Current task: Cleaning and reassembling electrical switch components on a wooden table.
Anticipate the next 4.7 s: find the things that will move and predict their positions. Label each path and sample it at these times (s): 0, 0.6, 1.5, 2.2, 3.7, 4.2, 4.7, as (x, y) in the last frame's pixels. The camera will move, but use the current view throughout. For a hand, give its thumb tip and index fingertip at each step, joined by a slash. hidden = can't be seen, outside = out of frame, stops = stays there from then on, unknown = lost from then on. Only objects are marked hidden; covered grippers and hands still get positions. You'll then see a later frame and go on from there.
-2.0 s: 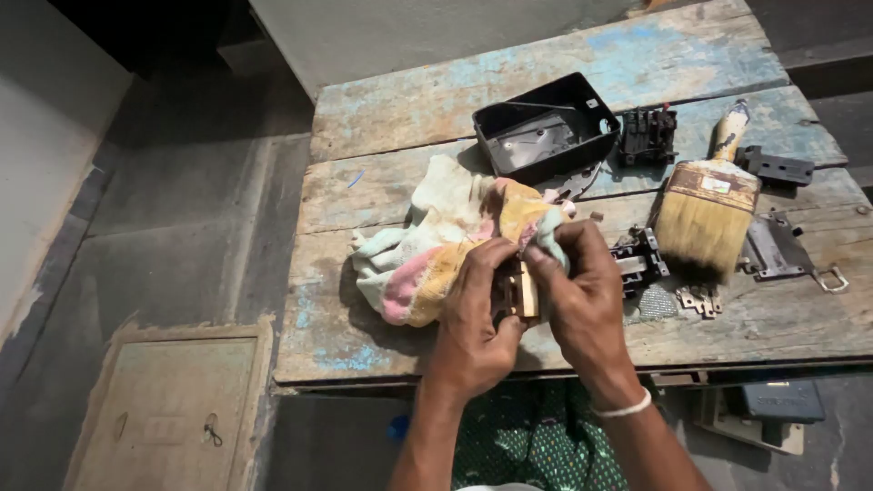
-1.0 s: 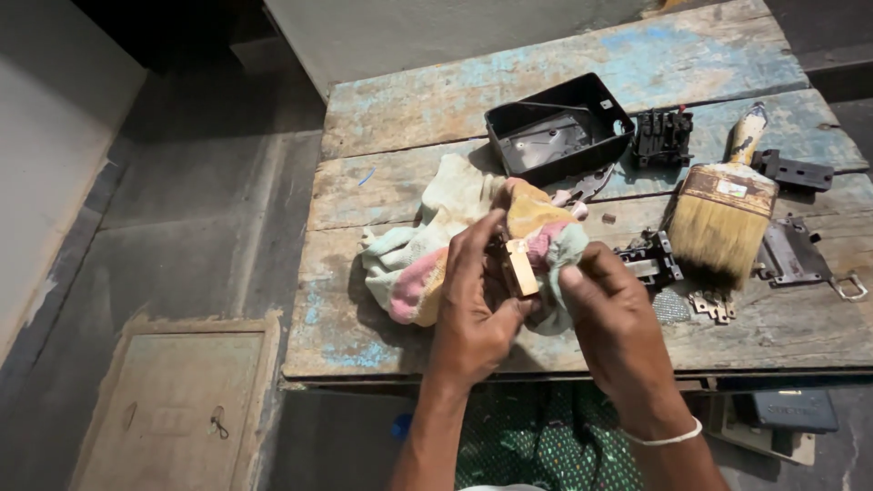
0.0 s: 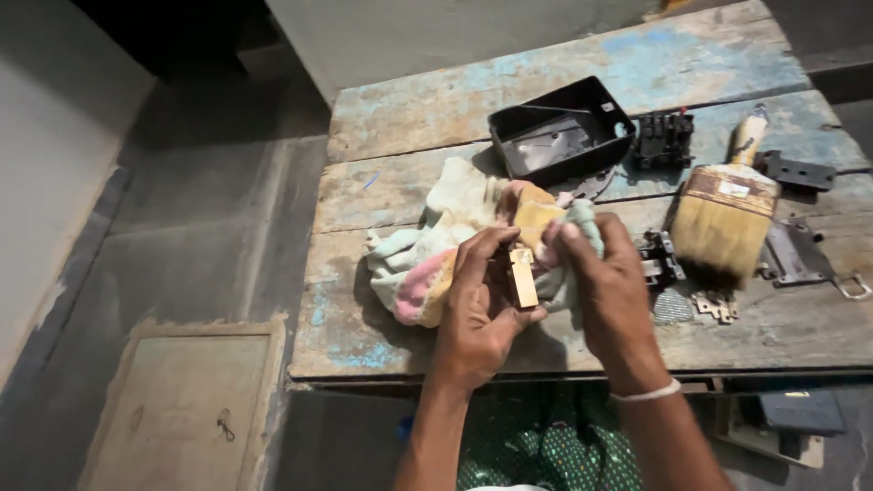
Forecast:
pastel multicolored cleaning cloth: (467, 226) (465, 226) (470, 227) (475, 221) (483, 226) (484, 220) (479, 219)
left hand: (542, 314)/(516, 231) (539, 303)/(501, 237) (526, 307)/(517, 244) (499, 288)/(498, 243) (500, 298)/(498, 255) (507, 299)/(519, 258) (516, 296)/(510, 252)
right hand: (569, 226)/(565, 225) (537, 281)/(525, 240) (528, 270)/(532, 255) (536, 277)/(532, 240) (596, 229)/(555, 221) (560, 255)/(537, 243) (541, 284)/(527, 263)

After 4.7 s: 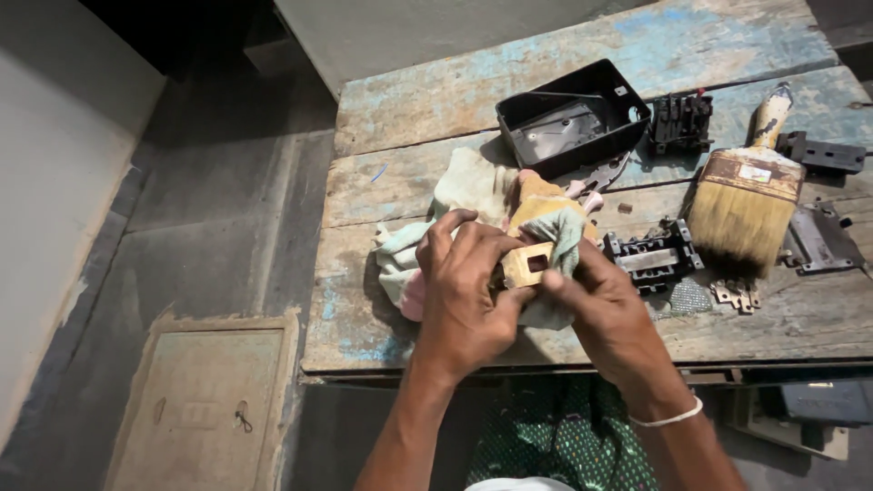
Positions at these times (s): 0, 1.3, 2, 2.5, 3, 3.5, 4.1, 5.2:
beige coil component with wires: (527, 265) (509, 275) (508, 263) (508, 254) (506, 254) (509, 252) (526, 253) (517, 261)
left hand: (524, 290)/(517, 244) (509, 287)/(509, 245) (513, 281)/(508, 231) (500, 277)/(504, 241) (507, 270)/(506, 241) (516, 271)/(506, 231) (531, 277)/(487, 197) (509, 272)/(512, 251)
right hand: (550, 276)/(535, 255) (529, 293)/(520, 267) (556, 280)/(548, 248) (564, 300)/(557, 262) (553, 307)/(541, 275) (588, 281)/(573, 270) (561, 249)/(554, 236) (538, 260)/(525, 238)

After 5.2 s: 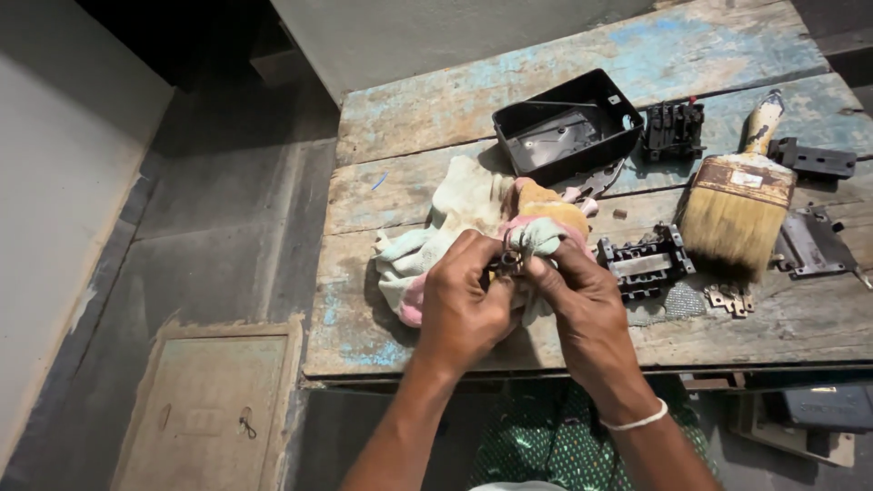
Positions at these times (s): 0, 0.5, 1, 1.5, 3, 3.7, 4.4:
left hand: (504, 276)/(506, 255) (500, 287)/(504, 269) (500, 273)/(492, 260) (490, 283)/(495, 270) (494, 276)/(490, 264) (502, 285)/(493, 276) (517, 283)/(497, 265)
right hand: (532, 264)/(520, 243) (534, 233)/(521, 231) (554, 252)/(533, 233) (551, 242)/(522, 244) (521, 259)/(501, 246) (521, 254)/(515, 252) (525, 265)/(517, 266)

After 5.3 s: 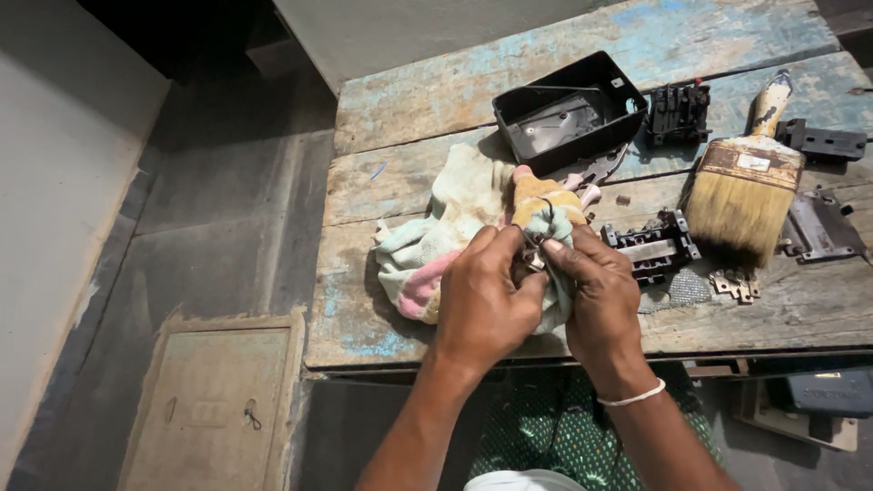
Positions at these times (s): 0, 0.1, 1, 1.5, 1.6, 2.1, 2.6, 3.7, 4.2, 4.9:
beige coil component with wires: (532, 258) (534, 260) (526, 248) (534, 251) (528, 245) (525, 240) (533, 240) (531, 244) (541, 242) (536, 230)
left hand: (537, 274)/(525, 247) (538, 278)/(526, 241) (530, 266)/(521, 224) (553, 274)/(536, 232) (550, 268)/(536, 235) (519, 261)/(515, 222) (544, 260)/(519, 224) (516, 263)/(520, 223) (520, 258)/(526, 220) (529, 267)/(522, 213)
right hand: (555, 246)/(539, 228) (559, 247)/(545, 231) (550, 242)/(534, 223) (569, 232)/(553, 230) (587, 234)/(564, 224) (548, 248)/(535, 225) (572, 241)/(547, 220) (556, 241)/(539, 216) (567, 249)/(553, 234) (549, 250)/(535, 222)

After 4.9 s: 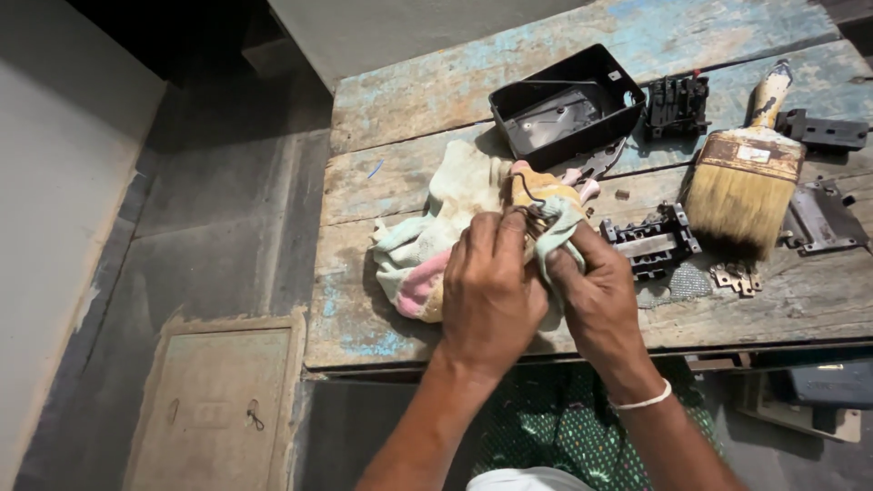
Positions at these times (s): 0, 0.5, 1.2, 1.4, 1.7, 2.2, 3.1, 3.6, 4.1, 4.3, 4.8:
beige coil component with wires: (533, 226) (531, 237) (521, 252) (522, 252) (524, 265) (514, 243) (520, 243) (531, 251) (515, 245) (522, 245) (516, 241)
pastel multicolored cleaning cloth: (471, 206) (475, 206) (483, 214) (482, 214) (483, 219) (484, 213) stops
left hand: (527, 263)/(519, 209) (535, 261)/(523, 222) (533, 265)/(533, 258) (533, 264)/(523, 255) (529, 268)/(524, 260) (508, 245)/(509, 239) (530, 258)/(513, 255) (527, 260)/(511, 255) (508, 241)/(502, 246) (517, 245)/(511, 251) (512, 246)/(502, 248)
right hand: (547, 246)/(533, 219) (561, 237)/(544, 235) (543, 253)/(535, 236) (543, 242)/(536, 234) (548, 268)/(534, 249) (578, 254)/(560, 236) (550, 241)/(559, 236) (568, 227)/(577, 227) (532, 251)/(545, 243) (549, 235)/(556, 230) (534, 247)/(542, 229)

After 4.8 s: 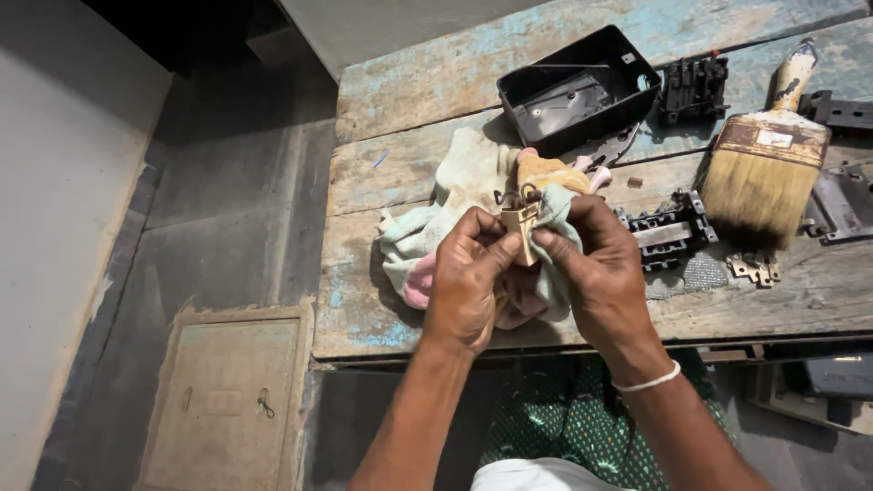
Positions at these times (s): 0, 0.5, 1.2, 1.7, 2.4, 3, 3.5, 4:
beige coil component with wires: (520, 232) (509, 224) (506, 225) (513, 231) (525, 242) (505, 233) (522, 227) (531, 245)
left hand: (516, 237)/(506, 239) (498, 226)/(483, 195) (492, 222)/(509, 219) (500, 228)/(507, 222) (520, 247)/(516, 207) (512, 245)/(506, 204) (519, 242)/(527, 192) (532, 245)/(531, 205)
right hand: (539, 238)/(547, 219) (527, 255)/(541, 220) (537, 261)/(532, 237) (549, 227)/(547, 235) (557, 224)/(551, 232) (541, 276)/(526, 246) (543, 275)/(526, 260) (558, 262)/(543, 242)

